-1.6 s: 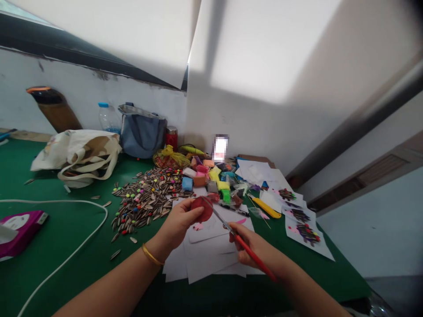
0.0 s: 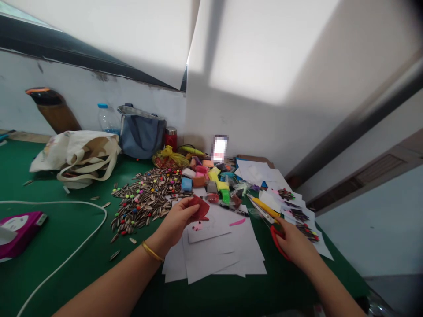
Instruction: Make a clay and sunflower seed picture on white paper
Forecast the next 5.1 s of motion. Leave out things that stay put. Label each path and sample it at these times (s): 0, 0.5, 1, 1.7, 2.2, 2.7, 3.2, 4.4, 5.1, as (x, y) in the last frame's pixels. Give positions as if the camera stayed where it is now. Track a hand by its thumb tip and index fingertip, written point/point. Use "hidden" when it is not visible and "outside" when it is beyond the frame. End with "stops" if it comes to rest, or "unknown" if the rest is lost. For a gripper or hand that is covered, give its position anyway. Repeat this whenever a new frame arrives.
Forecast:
flat dark red clay disc: (199, 209) (193, 201) (193, 202) (208, 213) (211, 209) (210, 211) (207, 217) stops
left hand: (202, 205)/(200, 202) (195, 201)/(194, 197) (194, 201)/(193, 197) (206, 215)/(207, 213) (208, 214)/(206, 209) (207, 211)/(204, 212) (207, 212)/(205, 213) (206, 216)/(209, 215) (204, 212)/(206, 208)
right hand: (276, 233)/(275, 219) (239, 220)/(235, 216) (210, 215)/(209, 215) (215, 204)/(208, 208) (214, 209)/(213, 202) (213, 210)/(212, 204) (210, 216)/(208, 210) (209, 216)/(211, 216) (211, 214)/(209, 208)

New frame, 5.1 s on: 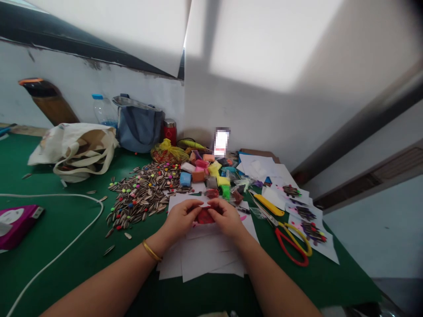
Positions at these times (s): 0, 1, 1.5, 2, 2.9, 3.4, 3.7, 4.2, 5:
left hand: (201, 208)/(204, 205) (198, 216)/(200, 214) (205, 221)/(209, 216) (205, 221)/(209, 216) (204, 219)/(206, 214) (204, 218)/(206, 211) (193, 210)/(199, 203) (191, 211)/(195, 210) (190, 214)/(196, 212)
right hand: (209, 210)/(207, 205) (211, 211)/(207, 208) (212, 208)/(207, 204) (215, 211)/(208, 208) (216, 210)/(209, 204) (213, 214)/(209, 212) (211, 217)/(205, 213) (206, 221)/(201, 219) (206, 222)/(198, 217)

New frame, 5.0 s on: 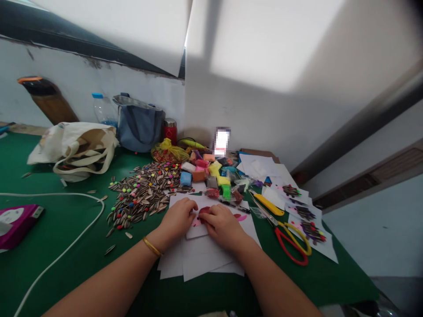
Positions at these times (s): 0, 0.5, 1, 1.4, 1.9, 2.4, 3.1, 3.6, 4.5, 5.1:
left hand: (191, 214)/(196, 211) (192, 214)/(201, 209) (206, 223)/(219, 220) (204, 224)/(218, 221) (202, 225)/(218, 221) (191, 214)/(204, 201) (192, 216)/(205, 202) (195, 214)/(204, 200) (201, 225)/(204, 196) (201, 225)/(205, 196)
right hand: (207, 222)/(199, 217) (215, 214)/(206, 208) (224, 208)/(216, 205) (216, 217)/(218, 215) (218, 213)/(214, 207) (217, 213)/(211, 206) (219, 215)/(206, 208) (217, 215)/(205, 208) (210, 220)/(199, 213) (210, 221)/(200, 216)

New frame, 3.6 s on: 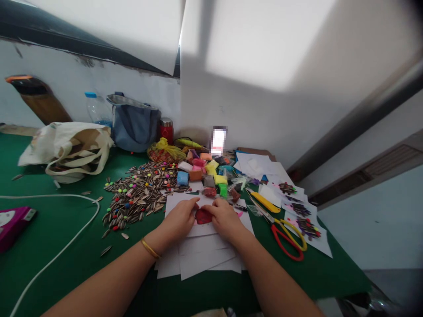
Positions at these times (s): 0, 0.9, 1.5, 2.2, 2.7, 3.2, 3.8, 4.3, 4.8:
left hand: (192, 213)/(201, 199) (198, 224)/(201, 195) (198, 224)/(202, 196) (198, 225)/(202, 195) (198, 226)/(205, 199) (200, 226)/(207, 203) (202, 226)/(208, 206) (208, 225)/(211, 209) (207, 225)/(210, 210)
right hand: (214, 214)/(202, 207) (207, 218)/(196, 212) (207, 220)/(197, 215) (209, 218)/(197, 210) (215, 214)/(204, 208) (216, 214)/(205, 208) (219, 215)/(209, 211) (223, 217)/(213, 216) (211, 220)/(216, 217)

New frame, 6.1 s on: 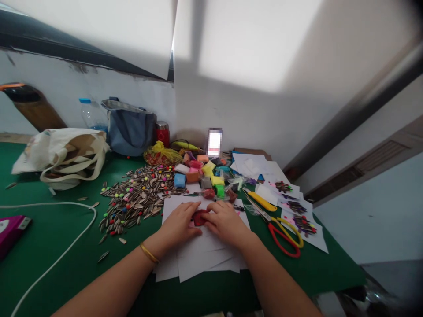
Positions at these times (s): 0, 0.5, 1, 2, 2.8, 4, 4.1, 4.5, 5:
small plastic packet of brown clay: (231, 195) (231, 195) (231, 195) (231, 195) (231, 195) (231, 195) (231, 195) (230, 195) (203, 201)
left hand: (199, 230)/(202, 203) (199, 228)/(202, 202) (195, 230)/(201, 201) (196, 227)/(200, 202) (201, 221)/(202, 202) (194, 224)/(197, 199) (194, 224)/(197, 198) (196, 232)/(200, 200) (195, 208)/(196, 200)
right hand: (205, 224)/(202, 218) (200, 232)/(193, 215) (197, 252)/(195, 218) (208, 227)/(202, 211) (209, 248)/(203, 220) (210, 211)/(209, 202) (227, 196)/(229, 195) (231, 193)/(233, 194) (211, 204)/(205, 203)

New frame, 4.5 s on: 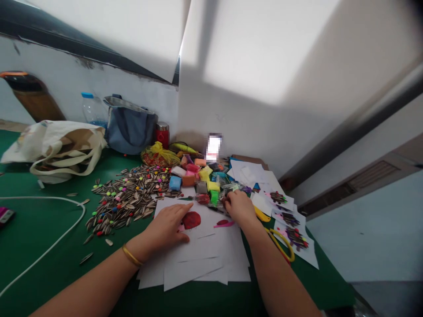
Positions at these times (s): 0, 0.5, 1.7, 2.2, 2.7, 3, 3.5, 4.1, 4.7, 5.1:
small plastic packet of brown clay: (225, 202) (198, 206) (197, 219) (197, 219) (197, 221) (197, 221) (195, 222) (196, 223) (228, 199) (230, 202)
left hand: (188, 238)/(194, 205) (188, 213)/(190, 205) (189, 220)/(191, 222) (190, 219)/(193, 217) (192, 220)/(196, 219) (190, 219)/(193, 220) (193, 221)/(188, 227) (192, 221)/(195, 221) (183, 203)/(182, 196) (183, 203)/(182, 203)
right hand: (226, 200)/(228, 201) (205, 211)/(199, 209) (199, 223)/(195, 219) (199, 224)/(198, 221) (196, 224)/(198, 219) (198, 223)/(199, 219) (196, 225)/(192, 223) (198, 226)/(196, 228) (231, 200)/(230, 189) (208, 215)/(199, 202)

